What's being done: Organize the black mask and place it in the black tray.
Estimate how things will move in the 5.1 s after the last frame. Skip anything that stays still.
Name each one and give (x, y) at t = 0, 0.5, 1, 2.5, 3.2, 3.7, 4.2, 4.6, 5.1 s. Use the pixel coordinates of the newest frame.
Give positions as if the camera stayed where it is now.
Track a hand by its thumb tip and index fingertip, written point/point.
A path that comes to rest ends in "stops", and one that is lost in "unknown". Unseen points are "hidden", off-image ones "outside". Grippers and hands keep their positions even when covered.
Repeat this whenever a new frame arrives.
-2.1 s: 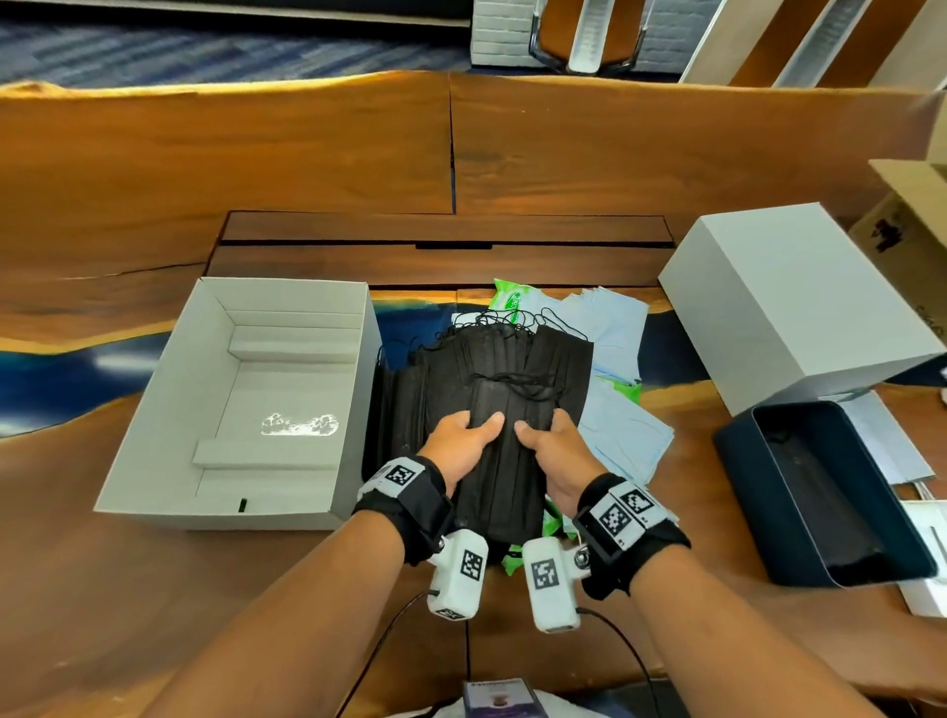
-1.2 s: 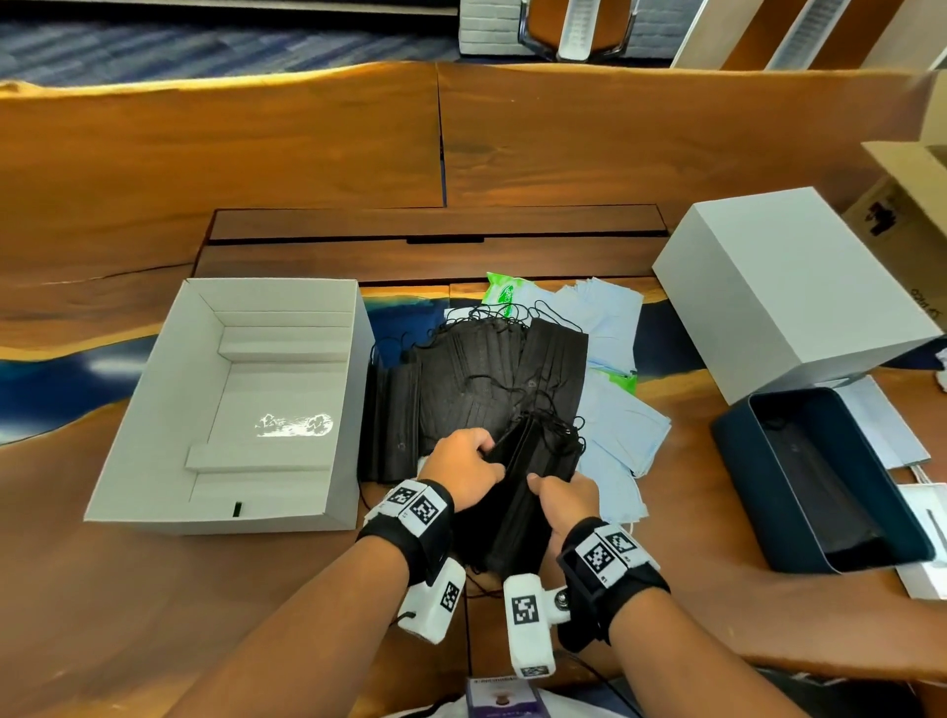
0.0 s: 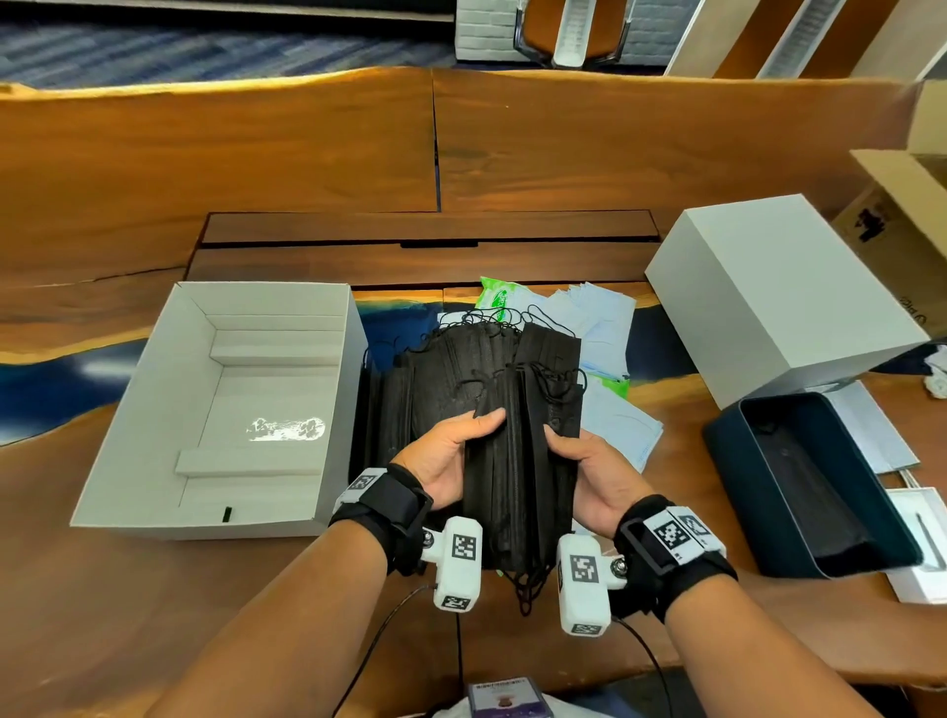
stack of black masks: (518, 471) (527, 459) (522, 423) (603, 439) (844, 470) (811, 481) (793, 465) (798, 474) (805, 485)
left hand: (502, 416)/(525, 419) (501, 429)/(511, 412) (484, 409)/(501, 400) (577, 405)/(580, 398) (798, 453)/(781, 456) (778, 457)/(759, 455) (788, 478)/(756, 471) (648, 416)/(622, 356) (472, 457)/(415, 407)
right hand: (538, 431)/(516, 420) (555, 430)/(542, 422) (544, 390)/(529, 382) (612, 424)/(603, 404) (880, 464)/(856, 439) (825, 473)/(803, 455) (788, 515)/(762, 461) (706, 416)/(702, 382) (495, 449)/(513, 445)

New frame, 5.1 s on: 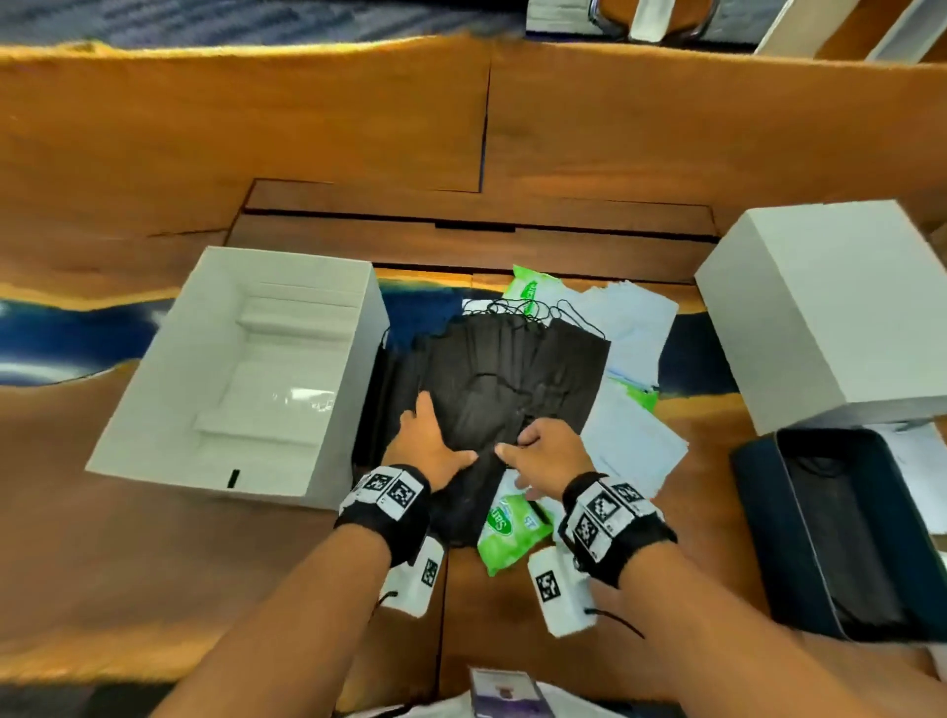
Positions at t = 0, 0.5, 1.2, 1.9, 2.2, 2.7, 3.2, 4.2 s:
stack of black masks: (476, 459) (477, 427) (479, 407) (497, 403) (513, 413) (530, 399) (506, 413) (566, 385)
left hand: (477, 453)/(426, 393) (440, 394)/(440, 409) (402, 418)/(390, 372) (473, 382)/(491, 361) (483, 373)/(508, 372) (481, 368)/(509, 374) (483, 365)/(509, 375) (555, 362)/(550, 345)
right hand: (499, 448)/(519, 446) (488, 399)/(492, 416) (483, 378)/(493, 392) (517, 366)/(501, 364) (542, 383)/(546, 376) (549, 343)/(527, 328) (521, 368)/(516, 377) (578, 365)/(591, 374)

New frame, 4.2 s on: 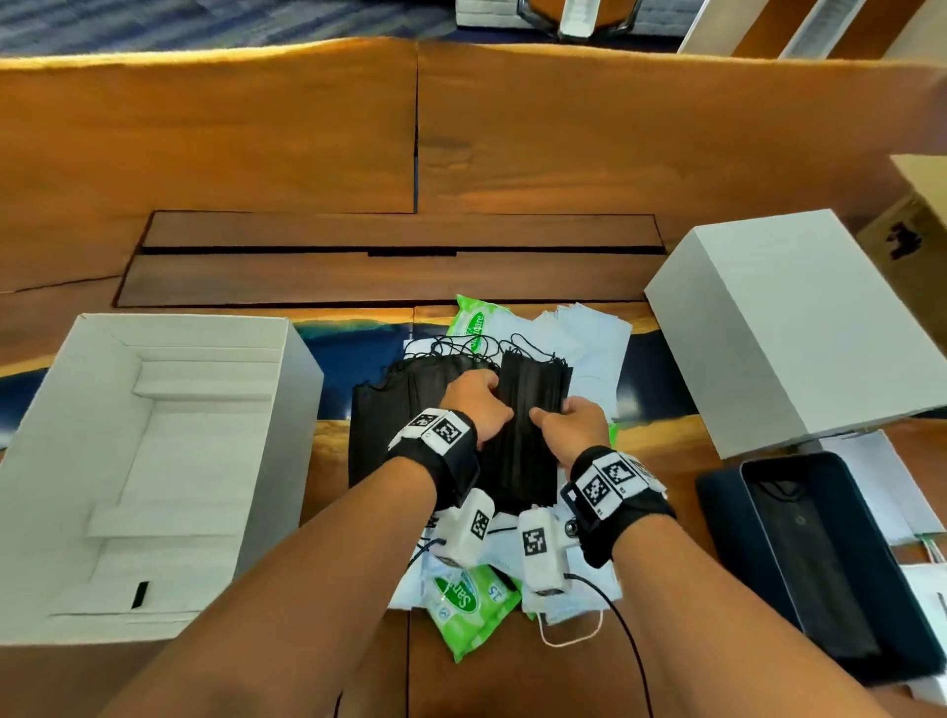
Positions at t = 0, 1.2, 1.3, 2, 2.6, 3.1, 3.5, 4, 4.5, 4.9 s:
stack of black masks: (524, 432) (539, 442) (545, 445) (496, 471) (536, 438) (567, 491) (624, 451) (701, 495) (841, 556) (813, 560)
left hand: (510, 408)/(503, 388) (474, 413)/(497, 402) (476, 419)/(496, 406) (460, 415)/(486, 407) (466, 410)/(477, 393) (528, 457)/(522, 433) (607, 416)/(610, 409) (707, 452)/(689, 448) (813, 553)/(796, 517) (815, 578)/(760, 538)
right hand: (534, 409)/(548, 421) (587, 398)/(574, 390) (593, 399)/(578, 389) (509, 426)/(517, 421) (574, 466)/(574, 437) (621, 461)/(610, 452) (683, 489)/(687, 460) (722, 479)/(708, 454) (880, 552)/(883, 542) (858, 554)/(840, 543)

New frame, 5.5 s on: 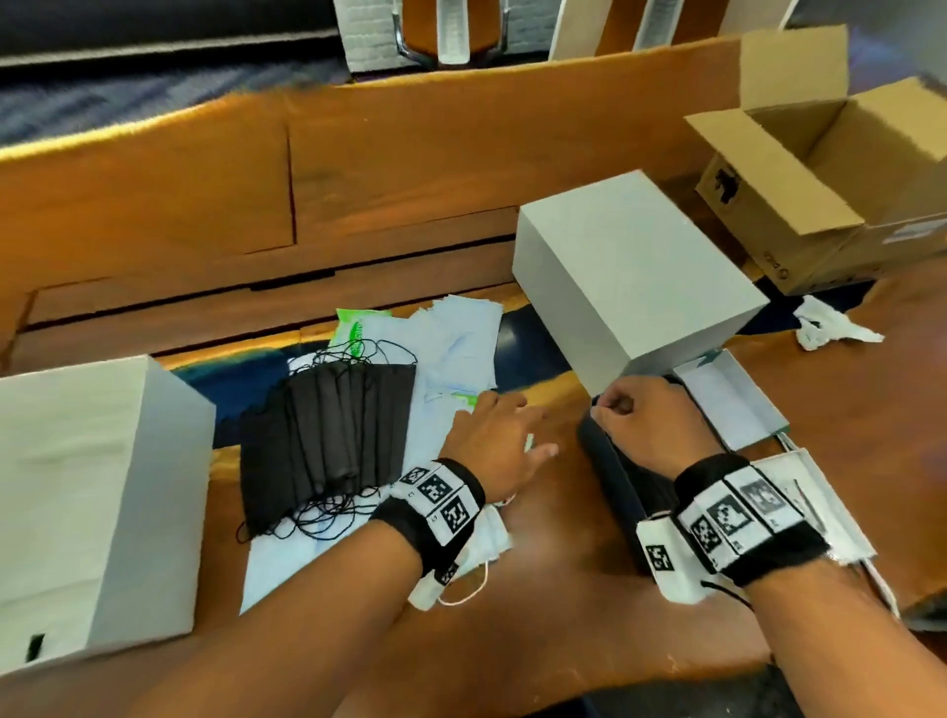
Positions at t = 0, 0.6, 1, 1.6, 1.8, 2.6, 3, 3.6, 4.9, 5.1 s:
stack of black masks: hidden (314, 437) (292, 437) (278, 447) (282, 445) (340, 451) (398, 450) (605, 452) (629, 449) (683, 467)
left hand: (555, 442)/(545, 411) (329, 447)/(306, 412) (293, 452)/(249, 435) (287, 467)/(271, 446) (285, 459)/(277, 442) (280, 400)/(326, 416) (363, 401)/(374, 407) (573, 417)/(569, 409) (621, 458)/(618, 436) (561, 432)/(564, 403)
right hand: (596, 406)/(598, 413) (355, 426)/(364, 427) (290, 433)/(316, 407) (259, 446)/(270, 441) (254, 441)/(281, 418) (313, 446)/(305, 426) (380, 436)/(372, 423) (644, 442)/(656, 430) (629, 437)/(623, 423) (566, 413)/(554, 389)

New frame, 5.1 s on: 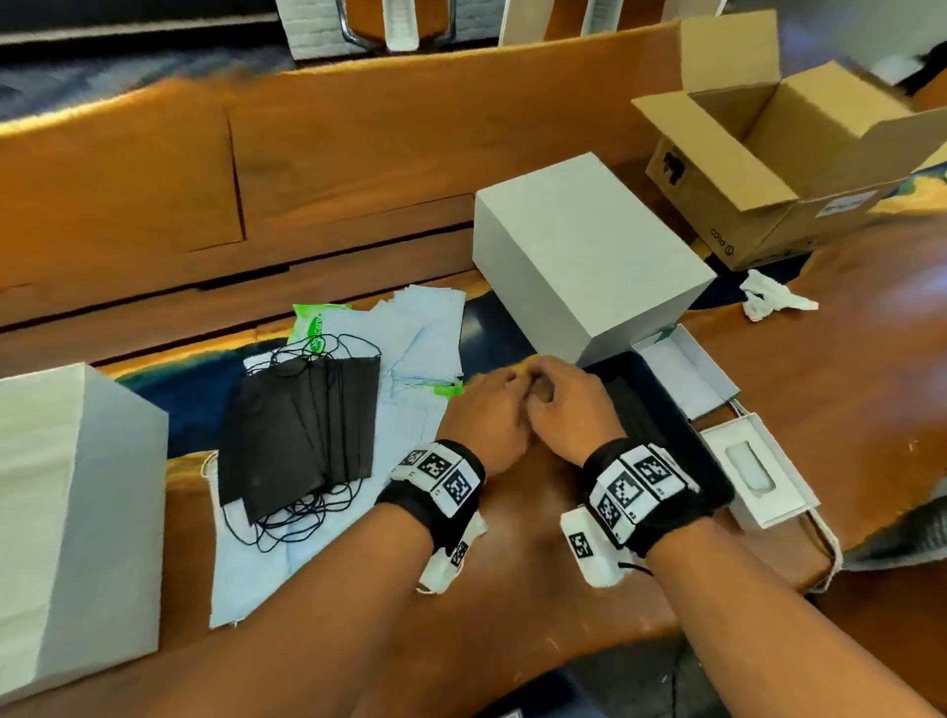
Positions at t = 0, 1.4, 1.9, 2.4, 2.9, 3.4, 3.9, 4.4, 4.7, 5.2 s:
stack of black masks: (278, 441) (286, 439) (282, 438) (280, 434) (284, 416) (282, 411) (283, 419) (285, 424) (282, 425) (294, 425)
left hand: (526, 412)/(528, 384) (231, 437)/(218, 425) (165, 400)/(246, 401) (190, 405)/(251, 401) (245, 428)/(245, 406) (247, 420)/(248, 423) (213, 391)/(254, 402) (206, 384)/(249, 382) (201, 391)/(239, 385) (207, 396)/(235, 386)
right hand: (529, 393)/(516, 371) (262, 422)/(282, 416) (257, 432)/(252, 423) (271, 403)/(263, 404) (259, 397)/(243, 386) (255, 392)/(239, 381) (268, 395)/(259, 389) (281, 388)/(276, 396) (293, 403)/(306, 394) (305, 400)/(302, 395)

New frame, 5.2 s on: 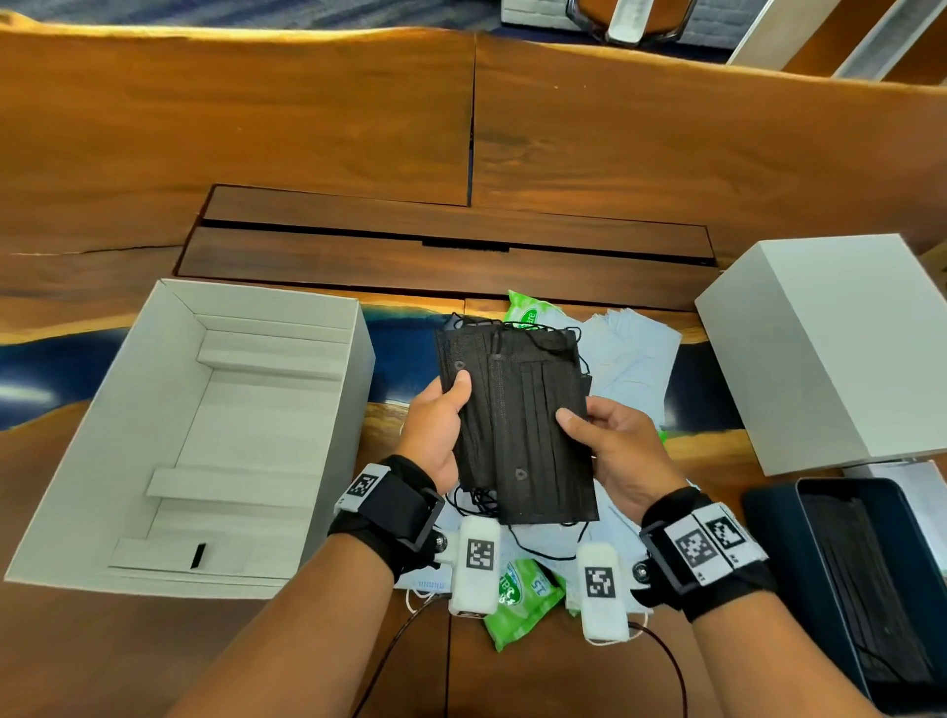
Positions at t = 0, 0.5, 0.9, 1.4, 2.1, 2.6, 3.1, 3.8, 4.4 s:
stack of black masks: (519, 425) (509, 400) (507, 416) (544, 447) (689, 500) (882, 508) outside (933, 598) (942, 583)
left hand: (464, 372)/(485, 369) (482, 376)/(500, 374) (487, 380)/(501, 376) (522, 383)/(533, 402) (581, 374)/(592, 391) (767, 439)/(742, 442) (883, 515)/(851, 462) (853, 557)/(832, 518) (683, 455)/(670, 428)
right hand: (560, 414)/(554, 406) (528, 379)/(524, 377) (536, 377)/(529, 399) (529, 432)/(529, 406) (712, 479)/(710, 451) (864, 505)/(870, 485) (945, 611)/outside (918, 605)/(913, 586) (736, 471)/(737, 467)

